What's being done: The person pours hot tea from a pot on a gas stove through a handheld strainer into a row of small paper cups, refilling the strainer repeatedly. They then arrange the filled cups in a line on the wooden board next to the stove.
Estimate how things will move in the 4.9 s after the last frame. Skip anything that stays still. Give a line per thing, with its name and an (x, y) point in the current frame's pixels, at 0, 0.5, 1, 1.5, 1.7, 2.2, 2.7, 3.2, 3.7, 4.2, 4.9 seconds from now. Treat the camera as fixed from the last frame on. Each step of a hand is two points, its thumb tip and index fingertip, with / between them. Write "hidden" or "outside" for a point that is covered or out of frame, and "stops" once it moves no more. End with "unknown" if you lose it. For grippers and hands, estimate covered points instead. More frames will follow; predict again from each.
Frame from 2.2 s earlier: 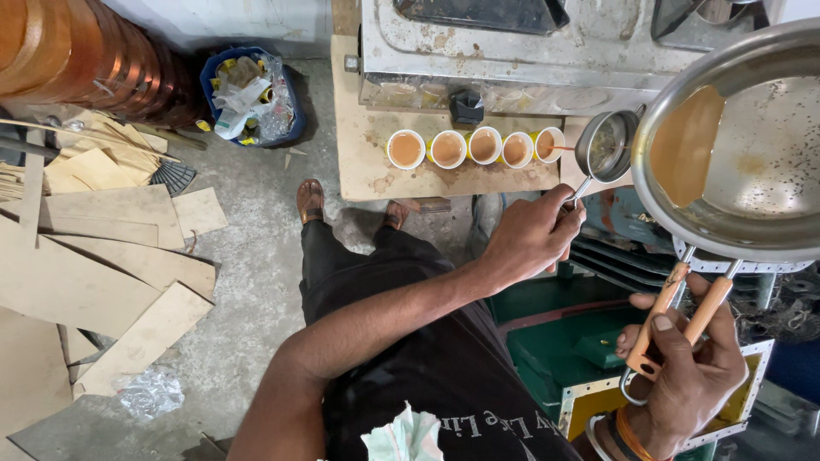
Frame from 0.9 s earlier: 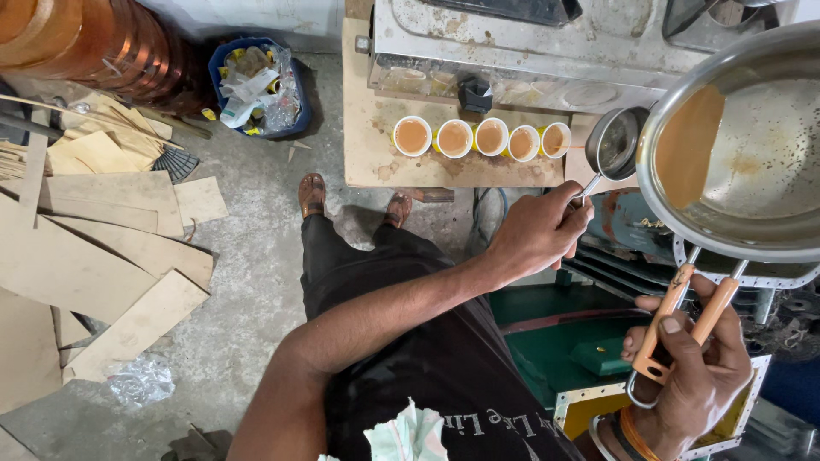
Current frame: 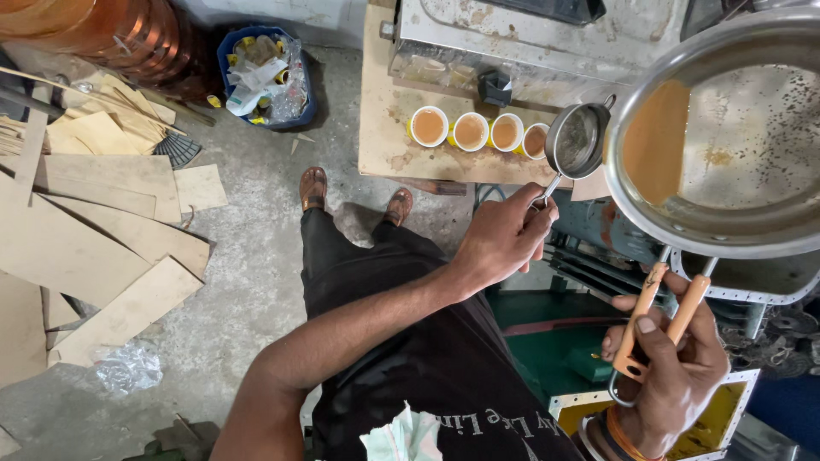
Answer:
steel saucepan with orange handle: (730, 136) (685, 112) (694, 105) (688, 110) (693, 111) (787, 17) outside outside outside outside outside
small metal tea strainer: (578, 141) (550, 128) (552, 127) (552, 128) (553, 127) (553, 128) (532, 113) (535, 114) (585, 86) outside outside
left hand: (554, 215)/(551, 217) (537, 201)/(534, 202) (536, 202)/(534, 202) (538, 201)/(535, 206) (537, 204)/(533, 207) (535, 205)/(533, 209) (517, 189)/(520, 196) (515, 187)/(521, 194) (557, 187)/(559, 187) outside outside
right hand: (645, 319)/(668, 274) (614, 299)/(640, 256) (631, 298)/(655, 254) (626, 300)/(649, 255) (637, 299)/(654, 259) (761, 209)/(745, 153) (721, 24)/outside outside outside (746, 104)/(745, 34) (680, 71)/outside

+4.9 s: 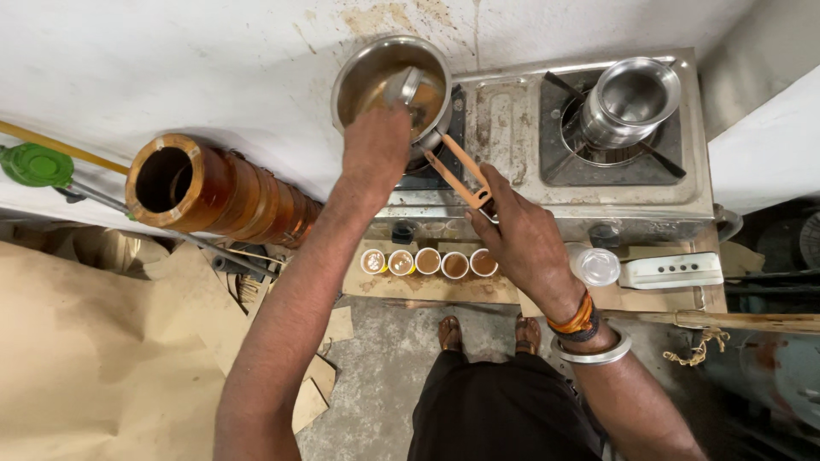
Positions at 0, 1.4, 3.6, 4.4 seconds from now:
steel saucepan with orange handle: (392, 92) (392, 111) stops
small metal tea strainer: (407, 90) (408, 106) stops
brown cardboard sheet: (564, 288) (554, 280) (561, 108) (561, 108)
clear plastic cup: hidden hidden (608, 288) (577, 253)
stack of clear plastic cups: (593, 266) (471, 354) hidden (459, 364)
left hand: (398, 136)/(398, 127) (498, 348)/(506, 320) (543, 337)/(544, 310) (476, 349)/(483, 320)
right hand: (468, 215)/(485, 159) (541, 327)/(547, 292) (557, 310)/(563, 290) (482, 359)/(482, 349)

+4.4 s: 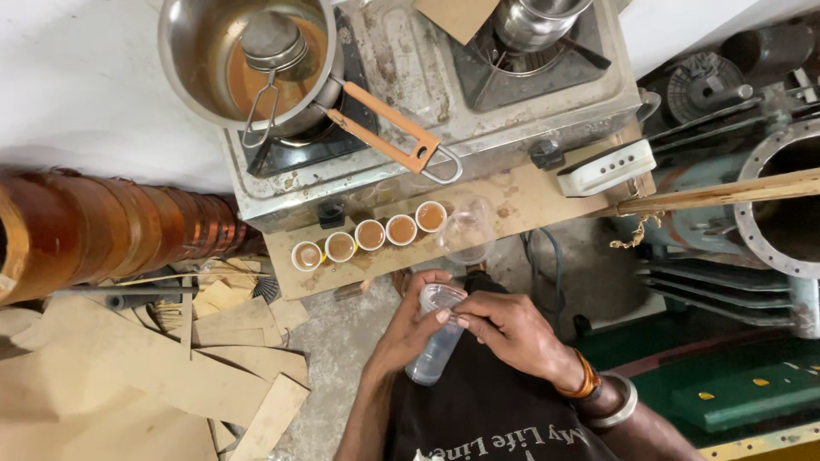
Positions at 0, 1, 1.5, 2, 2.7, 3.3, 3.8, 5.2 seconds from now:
clear plastic cup: (465, 230) (465, 230) (465, 230) (465, 230) (507, 293) (494, 234) (497, 206) (492, 201)
clear plastic cup: hidden (605, 230) (656, 230) (570, 187) (562, 189) stops
stack of clear plastic cups: (436, 330) (516, 281) (464, 254) (447, 279) (463, 356) (398, 343) (408, 352) (423, 314)
left hand: (451, 313)/(446, 279) (539, 307)/(540, 237) (528, 272)/(540, 225) (519, 296)/(526, 262) (472, 380)/(498, 305) (390, 371)/(397, 282) (399, 354)/(404, 292) (433, 354)/(371, 269)
right hand: (463, 323)/(458, 312) (646, 253)/(642, 249) (671, 263)/(675, 257) (568, 220)/(566, 202) (521, 325)/(495, 265) (487, 264)/(512, 214) (466, 227)/(515, 186) (648, 246)/(653, 244)

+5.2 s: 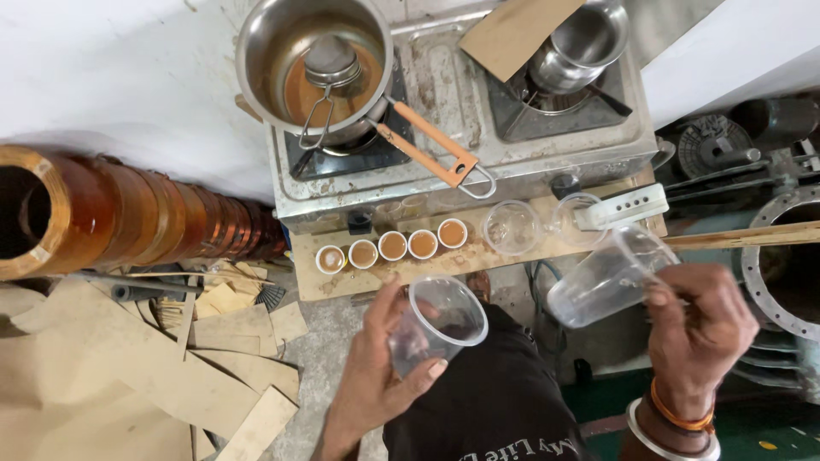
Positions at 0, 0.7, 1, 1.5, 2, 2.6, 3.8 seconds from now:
small metal tea strainer: (331, 61) (331, 61) (331, 61) (331, 61) (331, 61) (331, 61) (311, 70)
clear plastic cup: (612, 275) (620, 320) (631, 307) (637, 295) (592, 176) (465, 110) (464, 116)
stack of clear plastic cups: (438, 323) outside outside outside hidden hidden hidden
left hand: (444, 363)/(393, 275) (616, 2)/outside outside outside unknown
right hand: (657, 282)/(662, 281) (637, 335)/(644, 329) (648, 325)/(656, 322) (651, 319)/(659, 312) (596, 215)/(603, 198) (484, 145)/(470, 111) (468, 129)/(420, 155)

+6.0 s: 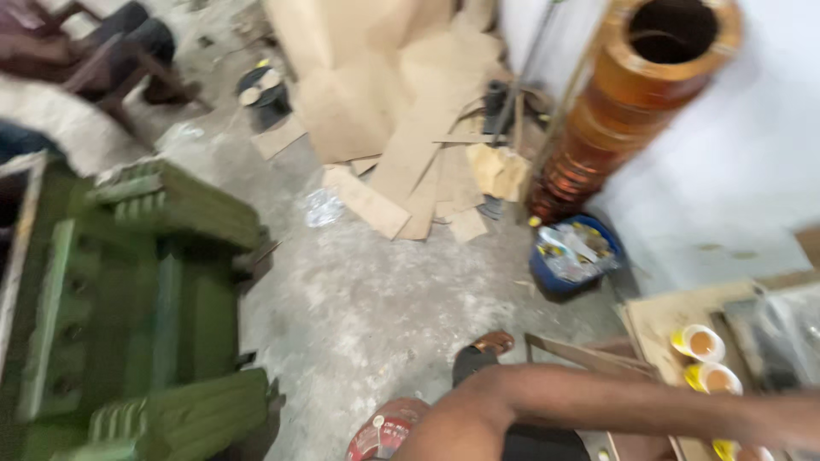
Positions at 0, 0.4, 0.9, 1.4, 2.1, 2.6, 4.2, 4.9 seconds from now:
small metal tea strainer: hidden outside outside (780, 363) (690, 304) (621, 273) (701, 364) (662, 449)
right hand: (781, 340)/(818, 321) outside outside outside outside outside unknown

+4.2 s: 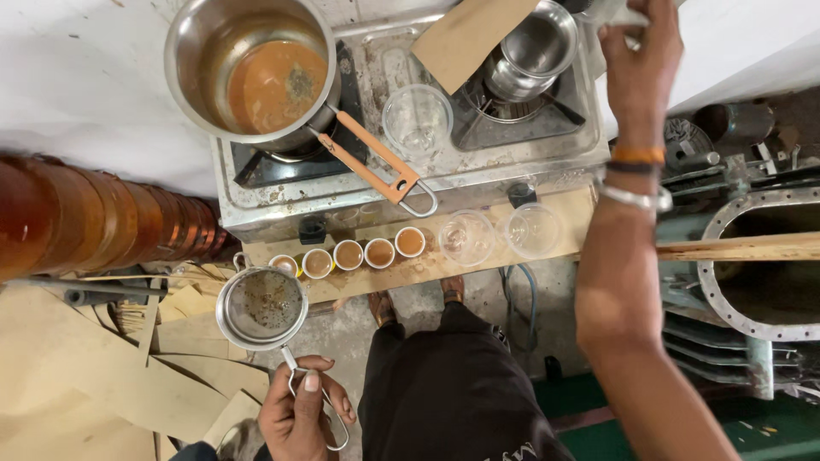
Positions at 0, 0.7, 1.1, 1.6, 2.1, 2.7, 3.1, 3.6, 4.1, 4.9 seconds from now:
small metal tea strainer: (261, 307) (355, 334) (373, 339) (393, 340) (382, 342) (386, 344) (407, 340) (395, 348) (394, 346) (405, 389)
clear plastic cup: (466, 237) (466, 237) (466, 237) (503, 241) (497, 240) (536, 201) (475, 232) (460, 241) (456, 227) (495, 190)
clear plastic cup: (532, 230) (557, 235) (548, 234) (568, 223) stops
left hand: (310, 375)/(326, 364) (397, 398)/(407, 387) (412, 403)/(422, 392) (419, 409)/(431, 404) (403, 412)/(417, 407) (409, 415)/(423, 409) (433, 408)/(445, 402) (428, 414)/(440, 408) (427, 413)/(440, 406) (422, 427)/(431, 429)

